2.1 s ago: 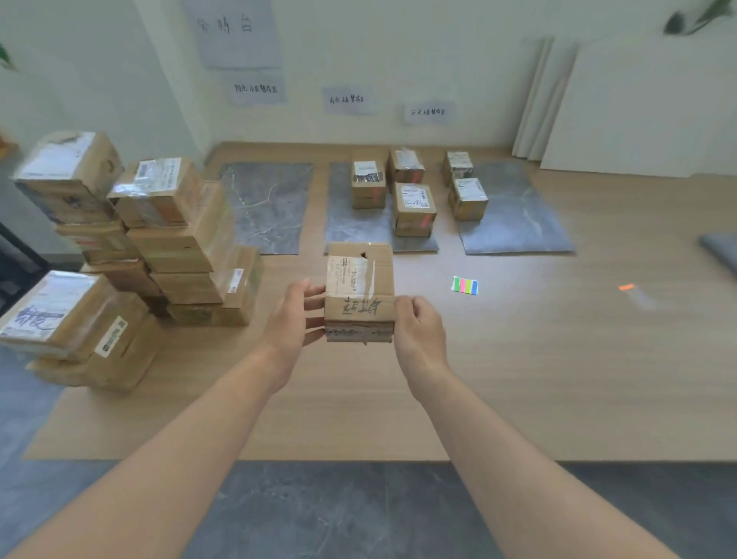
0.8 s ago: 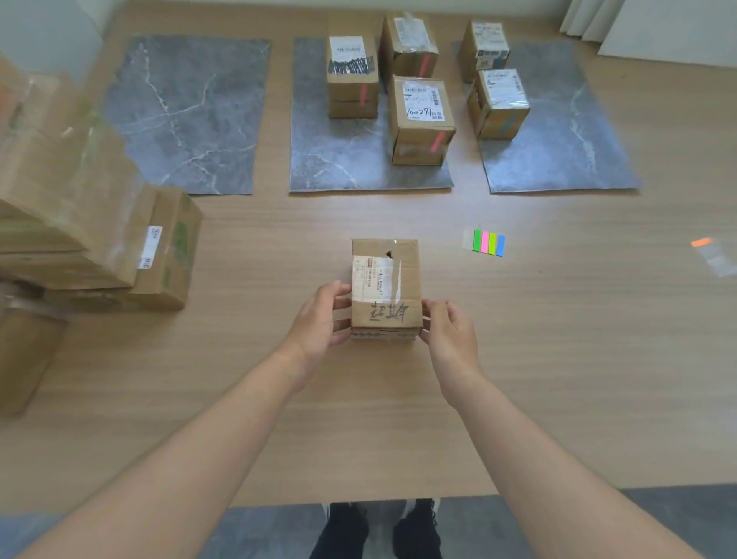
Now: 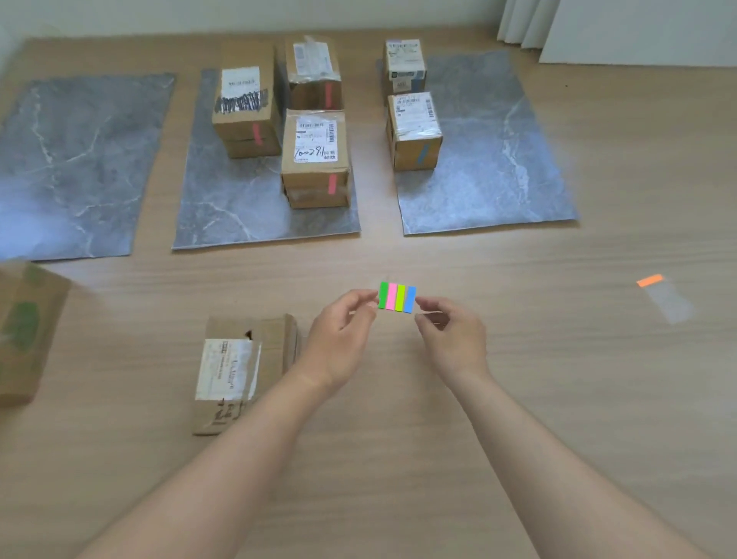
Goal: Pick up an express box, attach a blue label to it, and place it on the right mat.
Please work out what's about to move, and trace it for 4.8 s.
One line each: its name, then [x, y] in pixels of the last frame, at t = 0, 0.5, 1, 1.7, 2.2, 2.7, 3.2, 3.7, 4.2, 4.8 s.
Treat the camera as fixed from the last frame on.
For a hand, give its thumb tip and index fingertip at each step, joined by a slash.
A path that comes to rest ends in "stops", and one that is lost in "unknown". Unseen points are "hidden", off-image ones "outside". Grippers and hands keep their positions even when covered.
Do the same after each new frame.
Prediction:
cardboard box with black handwriting: [242, 372] [242, 372] [242, 372] [242, 372] [242, 372] [242, 372] [242, 372] [246, 371] [253, 369] [187, 408]
blue sticky label: [410, 300] [410, 300] [411, 297] [411, 298] [420, 252] [310, 330] [233, 449] [260, 445] [272, 424] [198, 481]
left hand: [376, 307]/[385, 296] [397, 332]/[393, 328] [398, 332]/[393, 323] [406, 333]/[406, 308] [401, 285]/[402, 284] [312, 336]/[311, 342] [225, 457]/[224, 464] [251, 442]/[256, 452] [181, 428]/[193, 435] [67, 408]/[146, 414]
right hand: [422, 316]/[416, 302] [408, 312]/[415, 300] [403, 312]/[411, 297] [415, 295]/[414, 296] [431, 256]/[432, 252] [334, 346]/[319, 330] [301, 448]/[251, 396] [267, 436]/[257, 407] [281, 435]/[268, 408] [248, 430]/[200, 427]

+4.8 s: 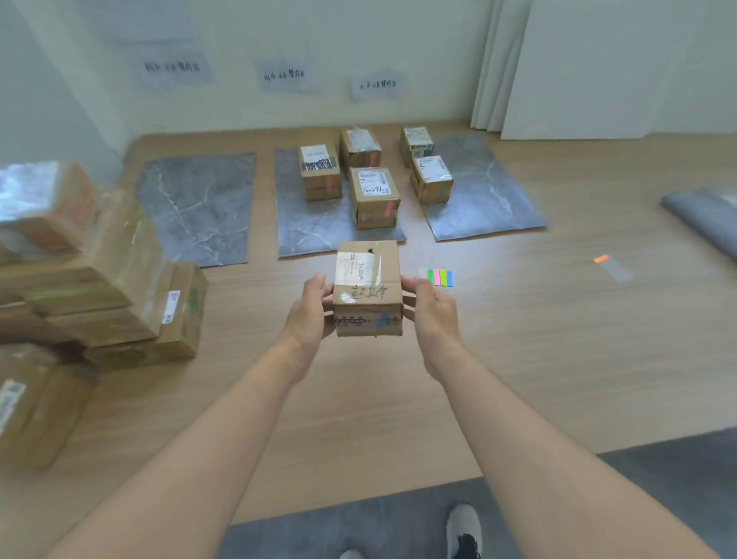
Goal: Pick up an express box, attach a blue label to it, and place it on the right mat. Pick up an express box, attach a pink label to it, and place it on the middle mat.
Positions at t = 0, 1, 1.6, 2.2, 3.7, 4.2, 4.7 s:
cardboard box with black handwriting: [368, 289] [492, 176] [510, 147] [475, 125] [452, 137] stops
blue sticky label: [383, 322] [525, 203] [540, 160] [488, 133] hidden hidden hidden
left hand: [321, 278]/[354, 286] [455, 142]/[478, 167] [496, 135]/[513, 140] [472, 100]/[475, 117] [465, 68]/[456, 94] [321, 29]/[349, 89] outside/[110, 144]
right hand: [414, 285]/[388, 286] [562, 163]/[534, 156] [551, 141]/[535, 134] [498, 121]/[490, 120] [554, 67]/[533, 73] [510, 63]/[472, 70] [268, 126]/[231, 129]

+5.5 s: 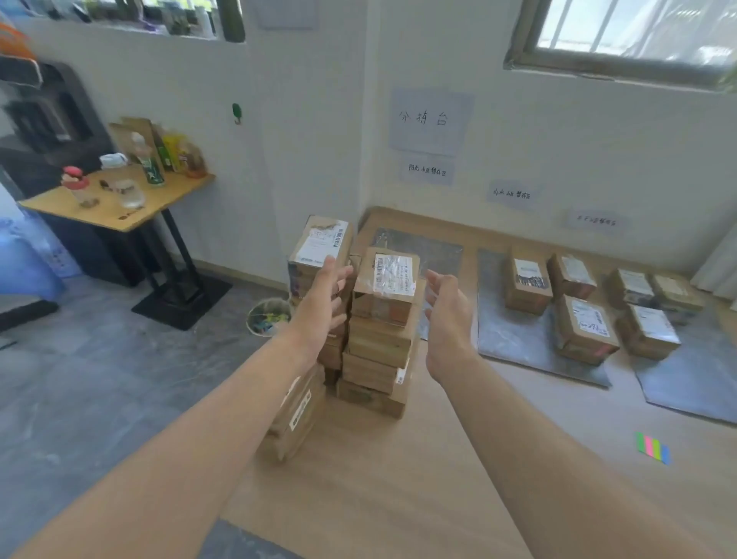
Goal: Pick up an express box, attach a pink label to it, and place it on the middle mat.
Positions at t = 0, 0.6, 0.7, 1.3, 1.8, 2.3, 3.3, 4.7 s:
small box with shiny clear tape: [386, 286] [389, 284] [391, 280] [455, 233] [586, 283] [685, 354] [586, 465] [567, 482]
left hand: [332, 257]/[355, 265] [355, 241]/[380, 257] [359, 237]/[383, 255] [385, 176]/[412, 203] [547, 229]/[577, 260] [705, 328]/[707, 343] [576, 427]/[575, 440] [623, 408]/[633, 425]
right hand: [441, 284]/[421, 276] [416, 277]/[397, 284] [422, 275]/[407, 282] [511, 237]/[491, 254] [695, 308]/[634, 304] outside [655, 484]/[620, 477] [690, 470]/[682, 458]

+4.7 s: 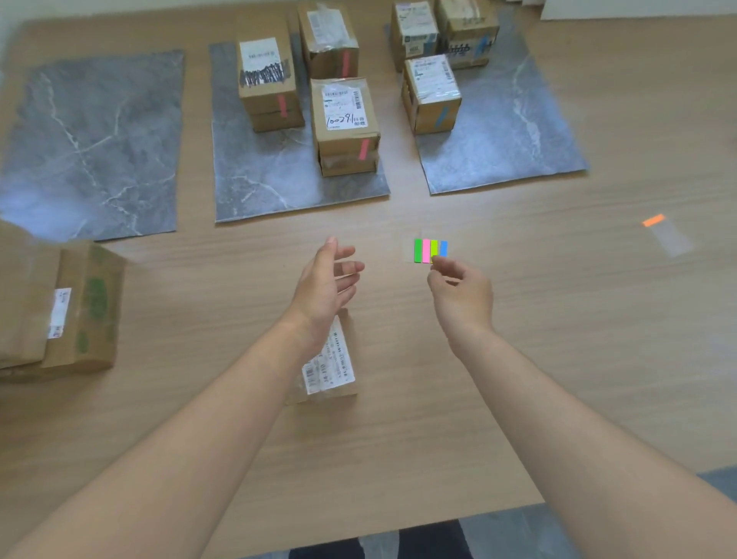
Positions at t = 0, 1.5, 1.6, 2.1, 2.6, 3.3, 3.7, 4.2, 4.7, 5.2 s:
pink sticky label: [426, 250] [426, 250] [426, 250] [425, 252] [426, 253] [431, 225] [385, 289] [348, 403] [347, 404] [350, 392]
left hand: [332, 240]/[360, 252] [401, 230]/[416, 240] [401, 230]/[416, 239] [401, 232]/[416, 241] [417, 247]/[429, 249] [417, 243]/[423, 245] [380, 298]/[381, 303] [344, 413]/[345, 414] [345, 409]/[350, 412] [294, 411]/[297, 418]
right hand: [436, 273]/[431, 261] [423, 262]/[429, 246] [423, 262]/[429, 244] [425, 249]/[427, 243] [427, 251]/[423, 249] [443, 220]/[441, 216] [392, 307]/[387, 302] [391, 392]/[355, 372] [350, 405]/[350, 385] [358, 394]/[356, 385]

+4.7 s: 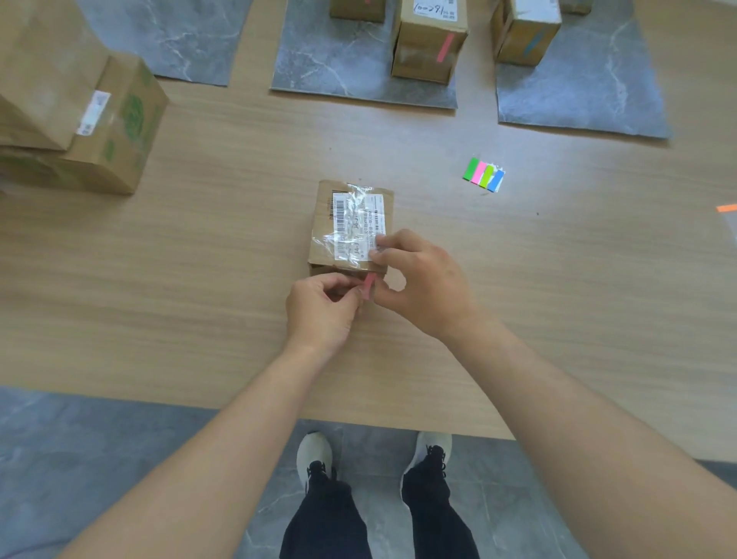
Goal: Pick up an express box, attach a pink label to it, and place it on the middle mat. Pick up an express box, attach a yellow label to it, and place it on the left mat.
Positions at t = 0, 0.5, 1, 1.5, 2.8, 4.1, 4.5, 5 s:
small box with shiny clear tape: [352, 232] [355, 232] [347, 197] [337, 59] [351, 33] stops
pink sticky label: [367, 285] [372, 280] [363, 245] [359, 102] [363, 65] stops
left hand: [364, 289]/[370, 290] [311, 273]/[312, 280] [272, 188]/[318, 194] [266, 28]/[307, 40] outside/[317, 7] unknown
right hand: [373, 282]/[375, 266] [379, 284]/[383, 267] [386, 204]/[378, 192] [369, 46]/[364, 20] outside/[383, 15] outside outside outside

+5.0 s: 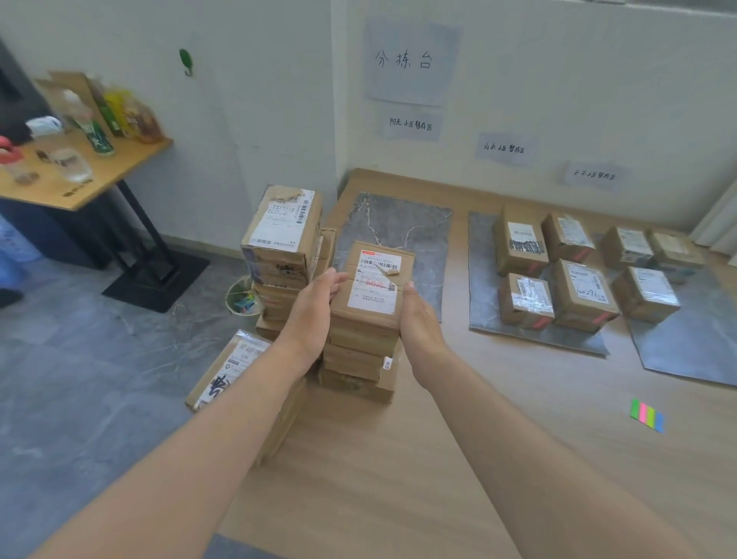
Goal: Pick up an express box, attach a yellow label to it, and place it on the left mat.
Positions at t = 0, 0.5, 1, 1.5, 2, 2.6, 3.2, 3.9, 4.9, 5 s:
long box with torn red-and-white shipping label: [371, 297] [422, 285] [537, 331] [610, 406] [592, 447] [583, 444] stops
left hand: [330, 273]/[355, 279] [378, 252]/[405, 263] [536, 310]/[544, 321] [634, 390]/[641, 401] [610, 431]/[607, 438] [622, 405]/[629, 417] [704, 381]/[690, 388] [669, 392]/[671, 402] [664, 423]/[667, 421] [666, 426]/[666, 424]
right hand: [411, 284]/[396, 293] [476, 281]/[449, 286] [629, 343]/[592, 343] [712, 421]/[671, 422] [671, 465]/[637, 462] [700, 460]/[666, 453] [719, 432]/[713, 423] [651, 428]/[649, 417] [662, 411]/[645, 405] [665, 412]/[649, 405]

